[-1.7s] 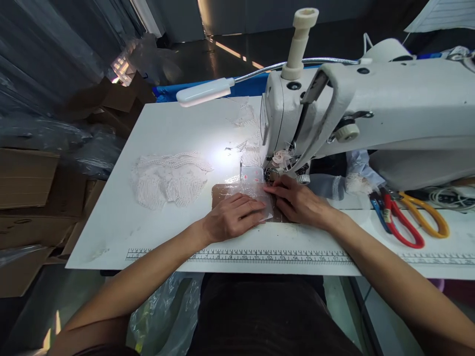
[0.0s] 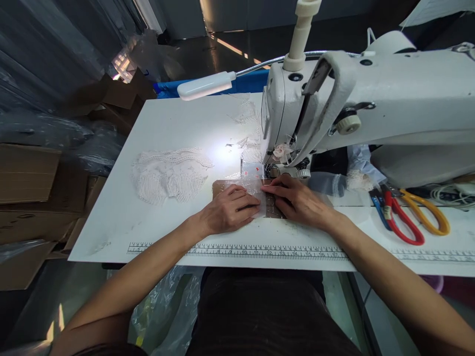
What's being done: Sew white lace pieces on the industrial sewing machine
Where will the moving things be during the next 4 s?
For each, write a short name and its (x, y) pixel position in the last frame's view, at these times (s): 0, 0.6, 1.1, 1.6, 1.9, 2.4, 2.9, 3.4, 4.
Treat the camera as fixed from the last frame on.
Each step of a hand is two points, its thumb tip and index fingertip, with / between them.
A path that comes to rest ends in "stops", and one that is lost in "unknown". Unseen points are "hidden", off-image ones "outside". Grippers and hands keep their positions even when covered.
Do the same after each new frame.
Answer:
sheer white lace fabric piece: (252, 194) (251, 192) (253, 190) (255, 189) (256, 192) (256, 193) (258, 193) (257, 189) (259, 186)
left hand: (256, 215)/(260, 214) (256, 214)/(259, 214) (256, 192)/(256, 189) (262, 184)/(266, 174) (260, 185)/(266, 175) (261, 185)/(264, 174) (260, 197)/(263, 191) (264, 189)/(264, 178) (257, 195)/(259, 197)
right hand: (277, 198)/(259, 191) (277, 207)/(261, 205) (276, 208)/(261, 205) (277, 201)/(263, 194) (276, 201)/(263, 193) (277, 202)/(262, 194) (276, 200)/(263, 190) (277, 197)/(264, 186) (285, 189)/(273, 186)

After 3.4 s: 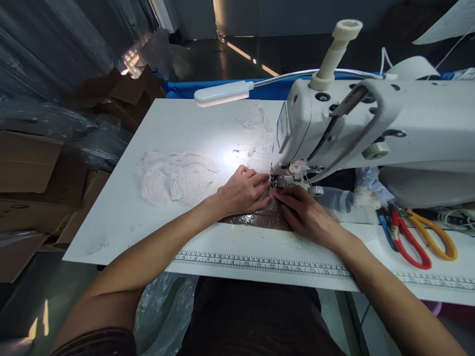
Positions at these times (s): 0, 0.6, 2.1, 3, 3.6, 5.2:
sheer white lace fabric piece: (263, 199) (265, 196) (264, 193) (260, 188) (259, 179) (258, 179)
translucent mesh fabric piece: (338, 205) (338, 205) (338, 205) (338, 205) (323, 219) (332, 214)
left hand: (271, 199)/(270, 187) (264, 205)/(265, 207) (267, 214)/(268, 212) (266, 208)/(270, 194) (267, 206)/(270, 186) (260, 197)/(256, 201)
right hand: (284, 209)/(271, 196) (293, 201)/(280, 197) (284, 207)/(270, 196) (282, 206)/(270, 193) (295, 189)/(289, 197) unknown

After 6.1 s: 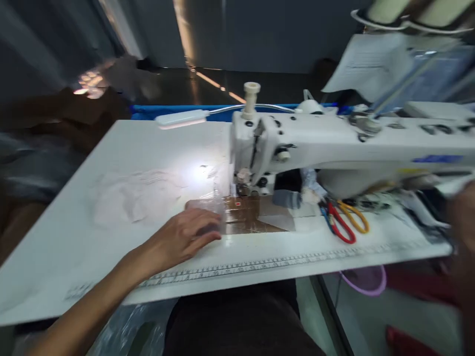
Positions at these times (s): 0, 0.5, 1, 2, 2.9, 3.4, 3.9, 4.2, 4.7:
sheer white lace fabric piece: (210, 212) (216, 208) (218, 211) (219, 213) (218, 222) (219, 227) stops
red-handled scissors: (338, 222) (338, 220) (357, 227) (353, 244) stops
yellow-handled scissors: (353, 216) (353, 216) (369, 224) (364, 238) stops
blue thread snips: (327, 217) (327, 217) (327, 217) (235, 202) hidden hidden (261, 222) stops
left hand: (219, 235)/(223, 226) (226, 206)/(214, 211) (223, 204)/(218, 195) (222, 208)/(220, 195) (227, 224)/(231, 207) (231, 229)/(235, 207) (229, 234)/(237, 213) (231, 233)/(238, 211) (232, 223)/(236, 211)

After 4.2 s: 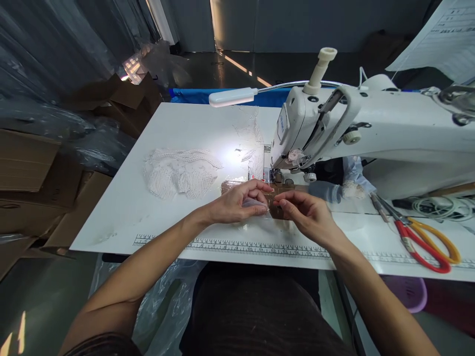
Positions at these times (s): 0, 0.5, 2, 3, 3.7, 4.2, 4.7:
left hand: (269, 213)/(276, 194) (271, 204)/(273, 194) (266, 198)/(260, 206) (263, 201)/(263, 200) (262, 205)/(268, 193) (268, 216)/(270, 200) (268, 208)/(268, 192)
right hand: (280, 203)/(276, 203) (272, 195)/(273, 204) (285, 205)/(290, 197) (287, 188)/(285, 197) (266, 195)/(266, 201) (288, 191)/(288, 194) (266, 209)/(271, 211)

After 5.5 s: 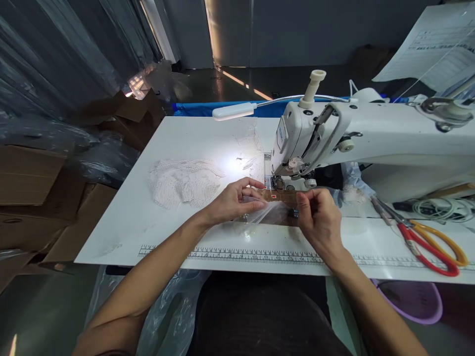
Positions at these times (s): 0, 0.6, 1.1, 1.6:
sheer white lace fabric piece: (263, 212) (257, 219) (260, 215) (253, 196)
left hand: (268, 208)/(266, 191) (271, 211)/(269, 193) (268, 209)/(269, 194) (263, 186)/(264, 183)
right hand: (300, 198)/(303, 206) (272, 209)/(268, 207) (274, 223)/(273, 198) (298, 242)/(287, 219)

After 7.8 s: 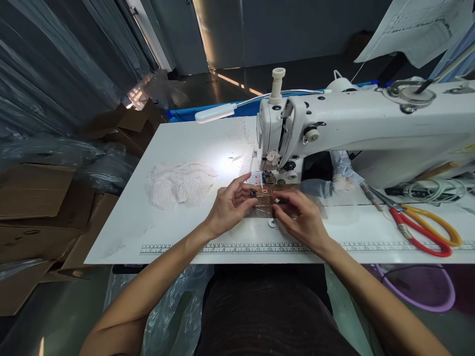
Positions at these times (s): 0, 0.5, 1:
metal bobbin case: (252, 194) (232, 179) (258, 202)
small metal bobbin: (276, 201) (286, 199) (295, 203)
left hand: (259, 202)/(254, 174) (239, 185)/(235, 176) (268, 210)/(268, 197)
right hand: (275, 207)/(272, 196) (287, 205)/(286, 199) (294, 208)/(293, 208)

